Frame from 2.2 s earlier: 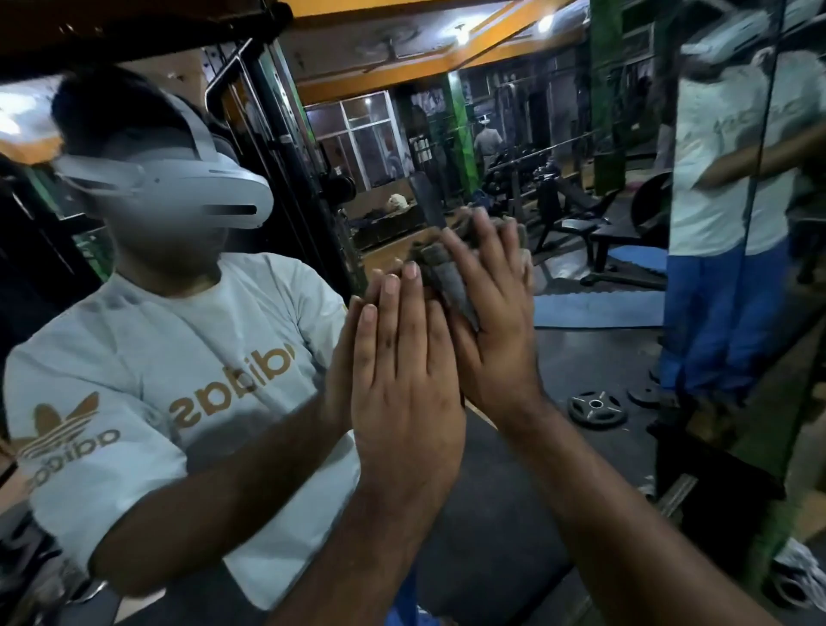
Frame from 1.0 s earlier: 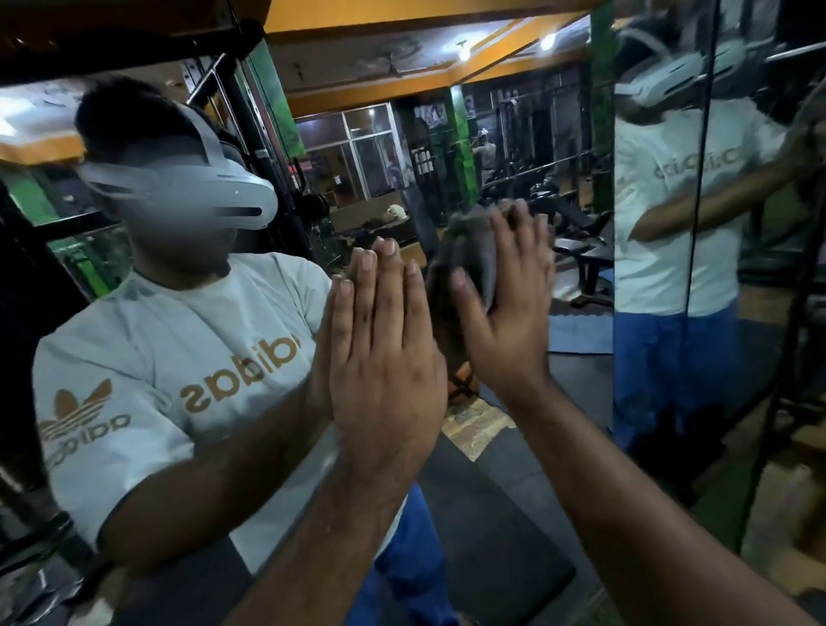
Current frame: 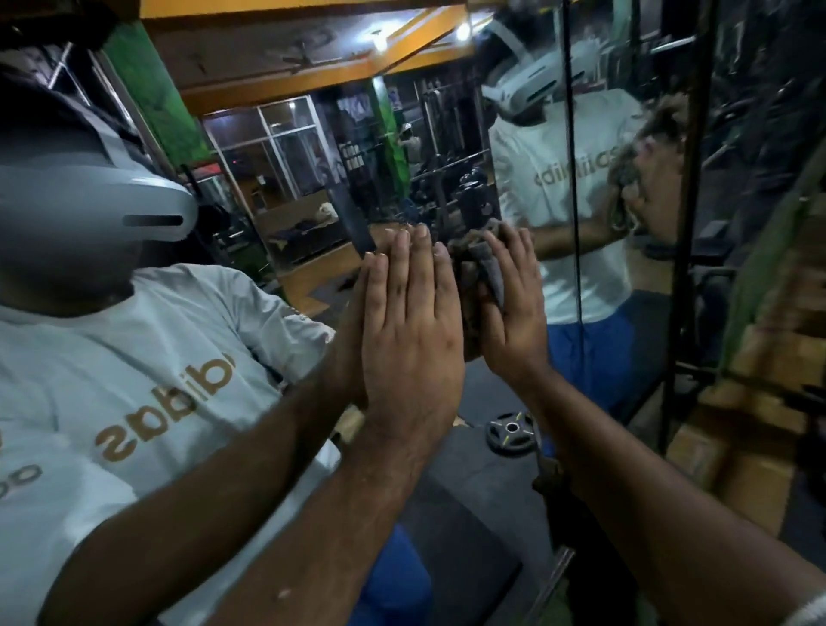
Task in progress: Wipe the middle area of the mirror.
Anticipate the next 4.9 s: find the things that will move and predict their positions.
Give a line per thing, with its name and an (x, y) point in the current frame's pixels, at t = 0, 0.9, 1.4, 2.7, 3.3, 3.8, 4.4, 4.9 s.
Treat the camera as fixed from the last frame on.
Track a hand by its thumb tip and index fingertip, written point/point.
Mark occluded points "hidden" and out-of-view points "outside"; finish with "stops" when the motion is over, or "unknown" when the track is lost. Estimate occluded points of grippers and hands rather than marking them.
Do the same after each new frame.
gray cloth: (488, 266) (542, 225) (549, 256) (477, 342) (499, 370) (467, 385) (356, 408) (316, 471)
left hand: (445, 299)/(430, 235) (528, 250)/(526, 205) (517, 284)/(523, 236) (457, 379)/(450, 316) (452, 397)/(450, 328) (375, 451)/(375, 383) (321, 504)/(304, 421) (210, 578)/(181, 495)
right hand: (485, 282)/(491, 230) (535, 240)/(545, 191) (546, 263)/(550, 233) (468, 361)/(490, 317) (494, 372)/(518, 351) (462, 383)/(494, 364) (338, 439)/(372, 374) (299, 506)/(339, 435)

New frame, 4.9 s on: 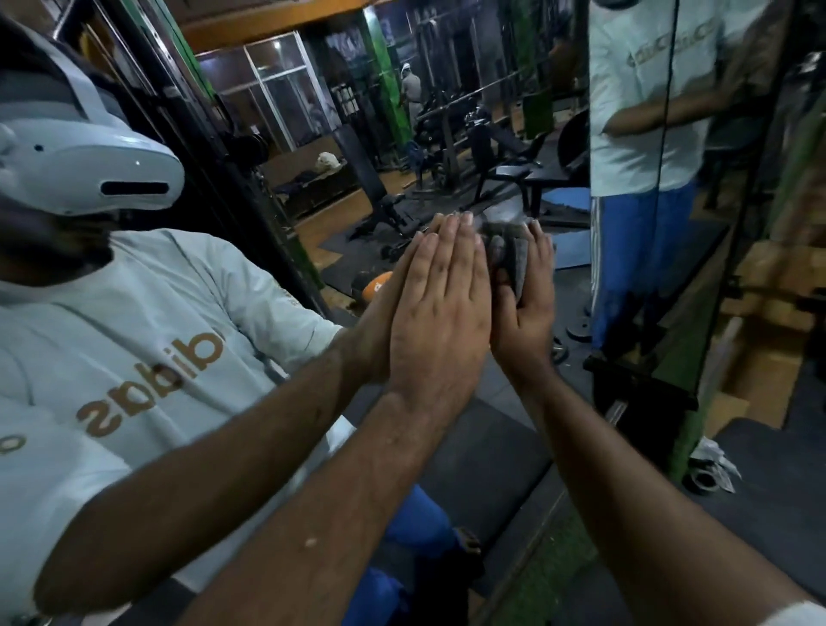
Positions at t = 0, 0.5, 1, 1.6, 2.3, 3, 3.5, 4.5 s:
gray cloth: (506, 253) (503, 286) (490, 321) (359, 333) (360, 452) (222, 456) (137, 535) outside
left hand: (478, 288)/(472, 217) (440, 317)/(419, 243) (384, 380)/(379, 309) (267, 488)/(242, 412) (223, 586)/(190, 510) (115, 618)/(20, 561) outside outside
right hand: (498, 276)/(519, 227) (501, 298)/(530, 259) (491, 318)/(518, 298) (340, 344)/(387, 285) (343, 469)/(391, 408) (177, 495)/(273, 391) (109, 584)/(188, 476) outside/(88, 606)

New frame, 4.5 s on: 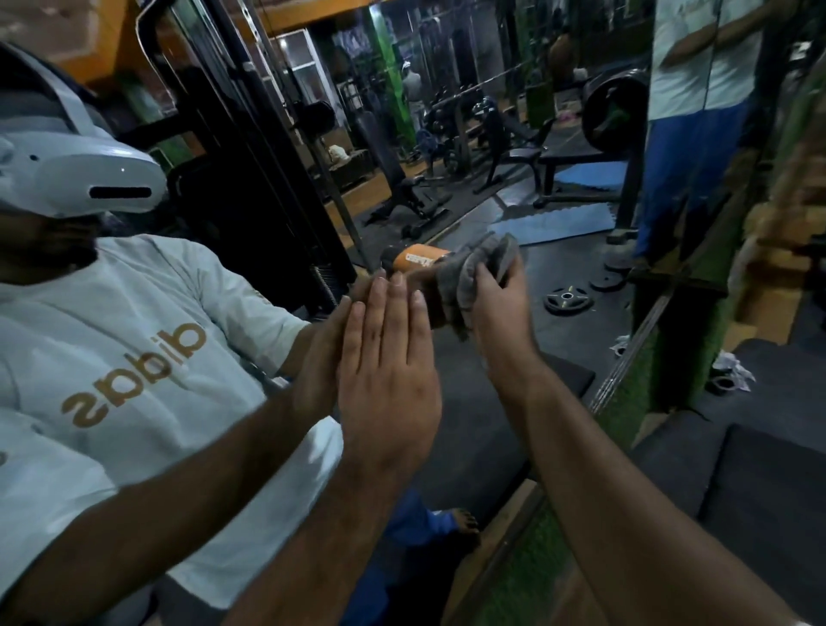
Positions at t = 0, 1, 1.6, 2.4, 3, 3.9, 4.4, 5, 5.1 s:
gray cloth: (480, 271) (401, 307) (301, 404) outside outside outside outside outside hidden
left hand: (416, 346)/(402, 283) (331, 420)/(308, 345) (205, 535)/(144, 472) outside outside unknown
right hand: (470, 258)/(486, 230) (393, 308)/(437, 266) (298, 425)/(327, 358) outside/(44, 511) outside/(39, 572) outside outside unknown

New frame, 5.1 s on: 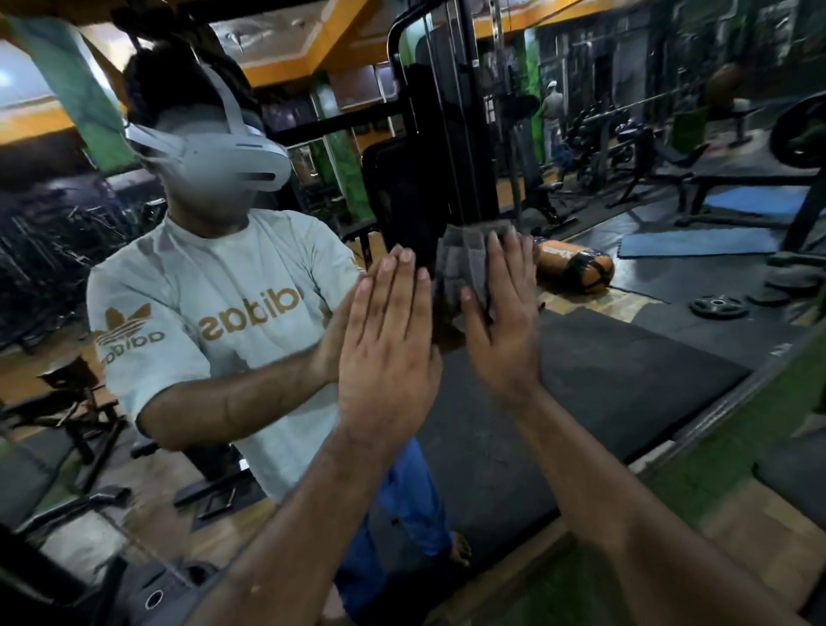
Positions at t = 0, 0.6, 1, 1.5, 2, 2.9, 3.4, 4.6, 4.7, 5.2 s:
gray cloth: (470, 265) (447, 321) (384, 334) (368, 316) (228, 355) outside outside outside outside outside
left hand: (420, 331)/(408, 264) (328, 392)/(306, 324) (289, 420)/(223, 359) (235, 429)/(140, 384) (154, 467)/(51, 413) outside outside outside outside outside
right hand: (471, 287)/(501, 239) (438, 328)/(488, 307) (367, 351)/(416, 302) (351, 331)/(398, 287) (214, 378)/(223, 309) outside outside outside outside outside

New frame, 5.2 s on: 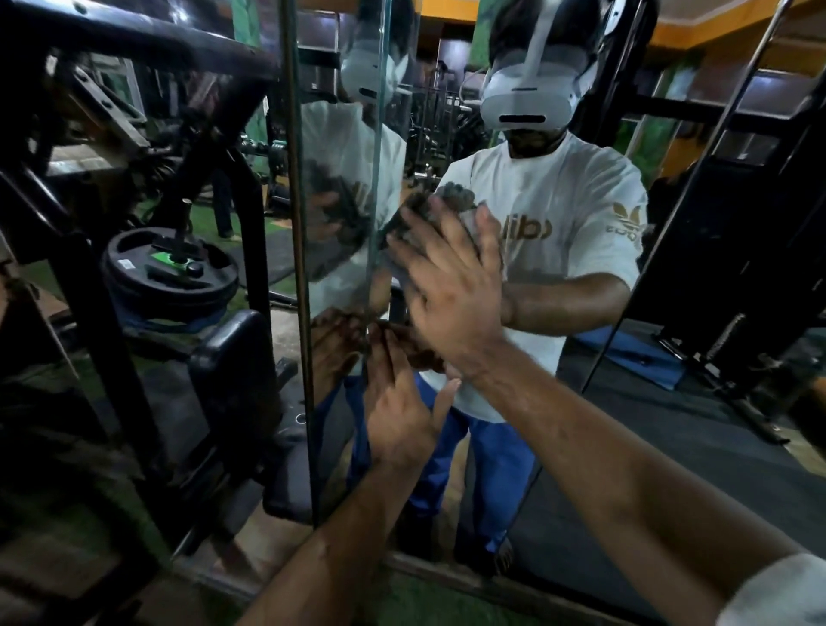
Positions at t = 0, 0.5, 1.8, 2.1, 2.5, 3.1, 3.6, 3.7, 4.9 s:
gray cloth: (439, 232) (421, 282) (557, 342) (645, 341) (709, 374) (815, 362) outside outside outside
left hand: (453, 376)/(384, 335) (442, 393)/(384, 355) (502, 364)/(507, 304) (531, 354)/(559, 304) (601, 377)/(649, 334) (709, 383)/(768, 335) (816, 416)/outside outside outside
right hand: (416, 268)/(400, 235) (400, 319)/(382, 300) (538, 361)/(544, 328) (620, 351)/(663, 318) (702, 373)/(761, 377) (790, 370)/outside outside outside outside

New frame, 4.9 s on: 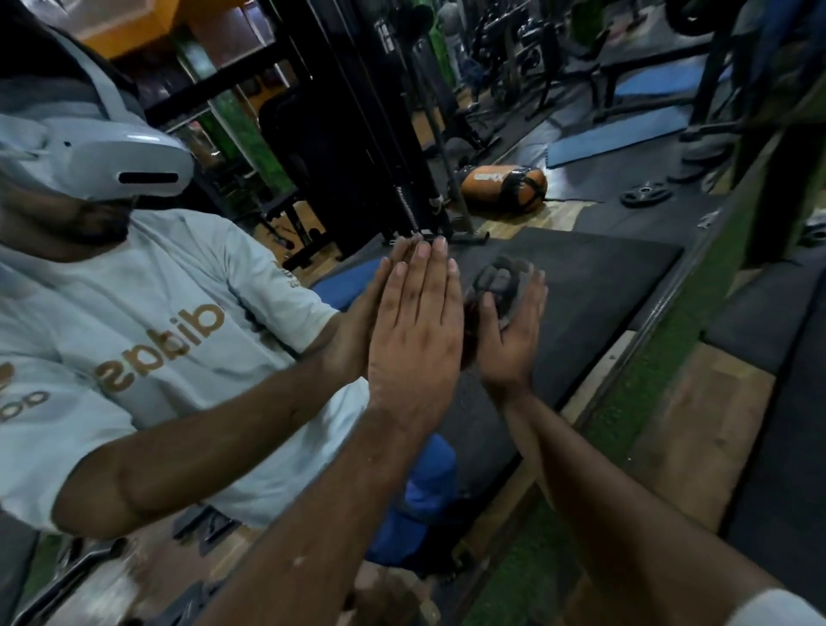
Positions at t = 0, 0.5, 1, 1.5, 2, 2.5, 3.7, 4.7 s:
gray cloth: (503, 287) (546, 243) (579, 188) (593, 143) (590, 140) (619, 137) (679, 79) (710, 79)
left hand: (442, 314)/(441, 249) (506, 239)/(508, 171) (554, 193)/(561, 131) (559, 202)/(570, 125) (580, 175)/(585, 125) (622, 139)/(629, 80) (678, 77)/(682, 33) (720, 39)/outside
right hand: (492, 290)/(532, 265) (551, 235)/(571, 223) (583, 181)/(599, 169) (594, 138)/(611, 121) (587, 152)/(600, 119) (614, 148)/(628, 118) (679, 80)/(692, 61) (721, 61)/(718, 73)

